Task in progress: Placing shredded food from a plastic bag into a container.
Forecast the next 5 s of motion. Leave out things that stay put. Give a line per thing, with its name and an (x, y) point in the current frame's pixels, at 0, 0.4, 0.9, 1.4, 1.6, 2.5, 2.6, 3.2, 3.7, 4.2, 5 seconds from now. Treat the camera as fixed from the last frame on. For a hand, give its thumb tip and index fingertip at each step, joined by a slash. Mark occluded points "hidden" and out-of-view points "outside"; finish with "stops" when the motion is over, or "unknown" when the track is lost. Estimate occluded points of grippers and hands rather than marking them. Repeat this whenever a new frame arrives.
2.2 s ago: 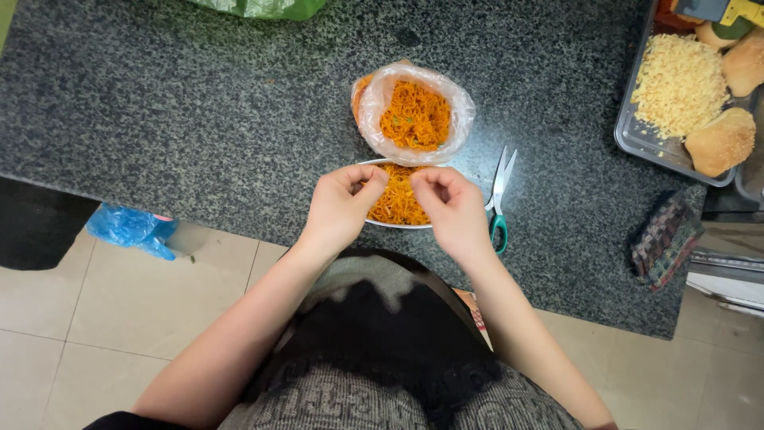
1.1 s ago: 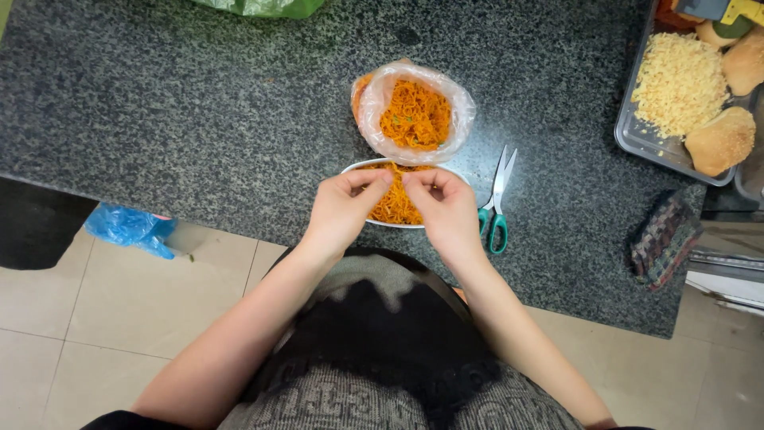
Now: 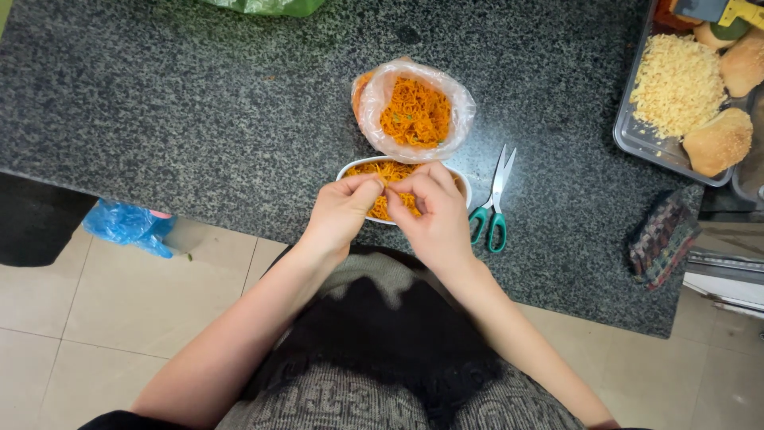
clump of orange shredded food: (383, 183) (390, 181) (390, 188) (373, 189) (375, 189) (374, 192) (374, 191) (386, 190) (391, 183) (392, 184) (398, 181)
left hand: (382, 187)/(388, 178) (385, 187)/(384, 184) (387, 190)/(385, 195) (383, 191)/(381, 193) (386, 191)/(386, 190) (387, 194)/(382, 192) (385, 193)/(380, 191) (392, 194)/(385, 195) (390, 187)/(395, 182) (393, 186)/(394, 184) (378, 187)/(381, 177)
right hand: (391, 190)/(391, 184) (405, 184)/(400, 177) (400, 187)/(400, 187) (425, 182)/(420, 181) (412, 186)/(406, 178) (414, 192)/(412, 180) (409, 190)/(407, 179) (401, 187)/(398, 184) (403, 189)/(400, 184) (404, 189)/(403, 183) (431, 188)/(428, 177)

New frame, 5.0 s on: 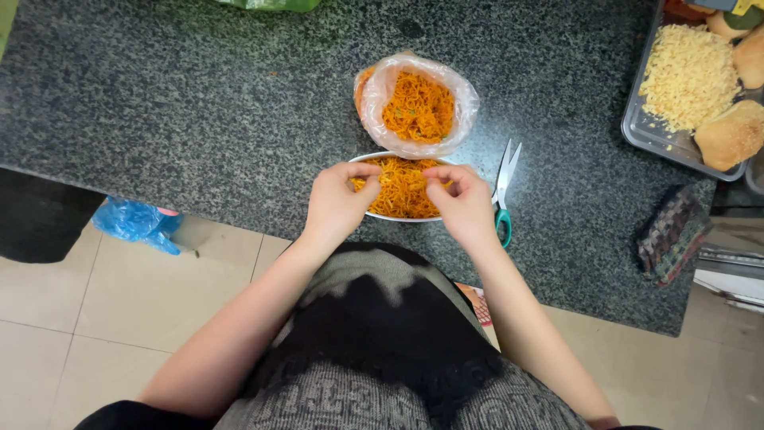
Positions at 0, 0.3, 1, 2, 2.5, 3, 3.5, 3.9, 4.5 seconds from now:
pinch of orange shredded food: hidden hidden hidden hidden (430, 126) (428, 123) (420, 120) (447, 116) (443, 119)
left hand: (376, 185)/(379, 175) (376, 185)/(376, 189) (385, 190)/(380, 193) (401, 181)/(401, 170) (381, 190)/(384, 182) (421, 139)/(402, 123) (421, 132)/(405, 115) (409, 129)/(397, 113) (437, 125)/(420, 123)
right hand: (429, 185)/(426, 175) (424, 177)/(424, 186) (429, 116)/(430, 107) (407, 170)/(408, 163) (429, 137)/(437, 123) (441, 116)/(442, 113) (436, 120)/(435, 118) (470, 111)/(464, 114) (452, 114)/(451, 125)

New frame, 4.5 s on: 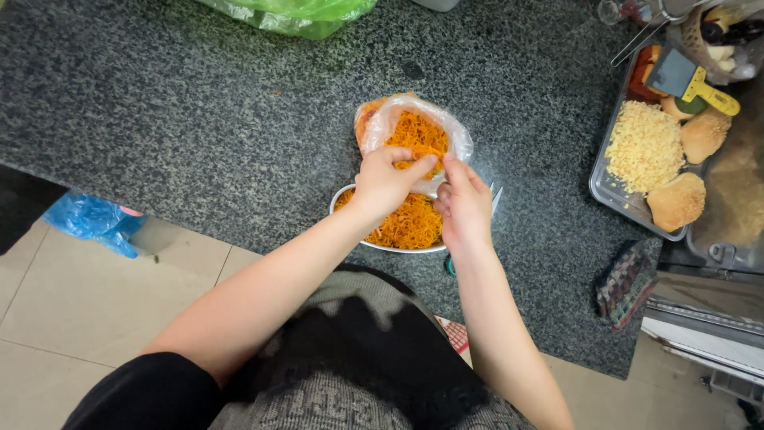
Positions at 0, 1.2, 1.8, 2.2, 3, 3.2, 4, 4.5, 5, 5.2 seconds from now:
left hand: (433, 163)/(415, 159) (427, 179)/(424, 174) (411, 166)/(410, 170) (422, 173)/(413, 162) (424, 149)/(411, 157) (413, 146)/(404, 150) (422, 160)/(416, 153) (426, 175)/(422, 159) (425, 162)/(420, 152) (425, 160)/(418, 150)
right hand: (448, 154)/(446, 164) (452, 158)/(446, 161) (452, 155)/(439, 152) (442, 161)/(437, 163) (457, 157)/(451, 158) (447, 162)/(446, 158) (437, 167)/(435, 159) (438, 169)/(428, 165) (436, 160)/(429, 159) (432, 162)/(435, 155)

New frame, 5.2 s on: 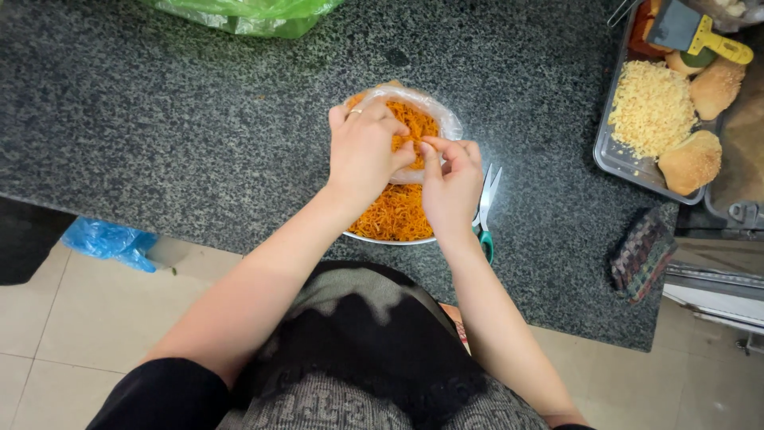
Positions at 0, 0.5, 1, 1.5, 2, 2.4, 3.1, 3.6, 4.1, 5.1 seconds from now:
pinch of orange shredded food: (417, 143) (413, 144) (413, 139) (405, 128) (392, 133) (390, 154) (369, 188) (367, 197) (369, 193) (375, 197)
left hand: (414, 147)/(405, 137) (413, 149)/(404, 141) (409, 148)/(406, 129) (387, 122)/(383, 121) (375, 123)/(363, 123) (382, 150)/(374, 147) (357, 194)/(354, 191) (359, 200)/(356, 194) (356, 198)/(353, 190) (369, 199)/(370, 197)
right hand: (422, 148)/(424, 140) (441, 140)/(418, 146) (419, 143)/(424, 138) (433, 135)/(429, 141) (419, 150)/(425, 148) (400, 160)/(398, 156) (383, 191)/(384, 190) (375, 206)/(380, 193) (383, 198)/(380, 199) (382, 205)/(384, 196)

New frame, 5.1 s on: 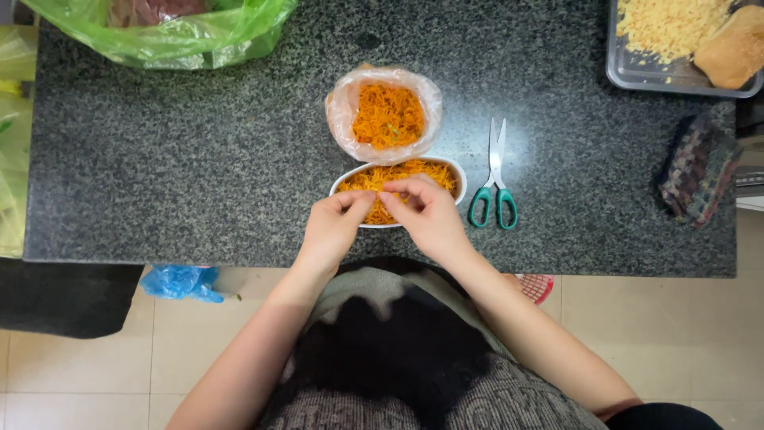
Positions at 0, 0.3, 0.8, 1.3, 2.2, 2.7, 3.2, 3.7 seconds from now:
small tuft of orange shredded food: hidden hidden hidden hidden (375, 137) (398, 184) (393, 187) (393, 190)
left hand: (373, 197)/(376, 194) (379, 203)/(379, 198) (366, 207)/(372, 213) (375, 207)/(377, 201) (375, 137)/(368, 138) (393, 194)/(391, 191) (388, 197)/(385, 189) (386, 196)/(387, 193)
right hand: (386, 200)/(386, 190) (389, 196)/(387, 192) (406, 195)/(413, 190) (402, 197)/(403, 191) (417, 195)/(412, 196) (403, 179)/(402, 190) (402, 187)/(398, 183) (401, 190)/(395, 189)

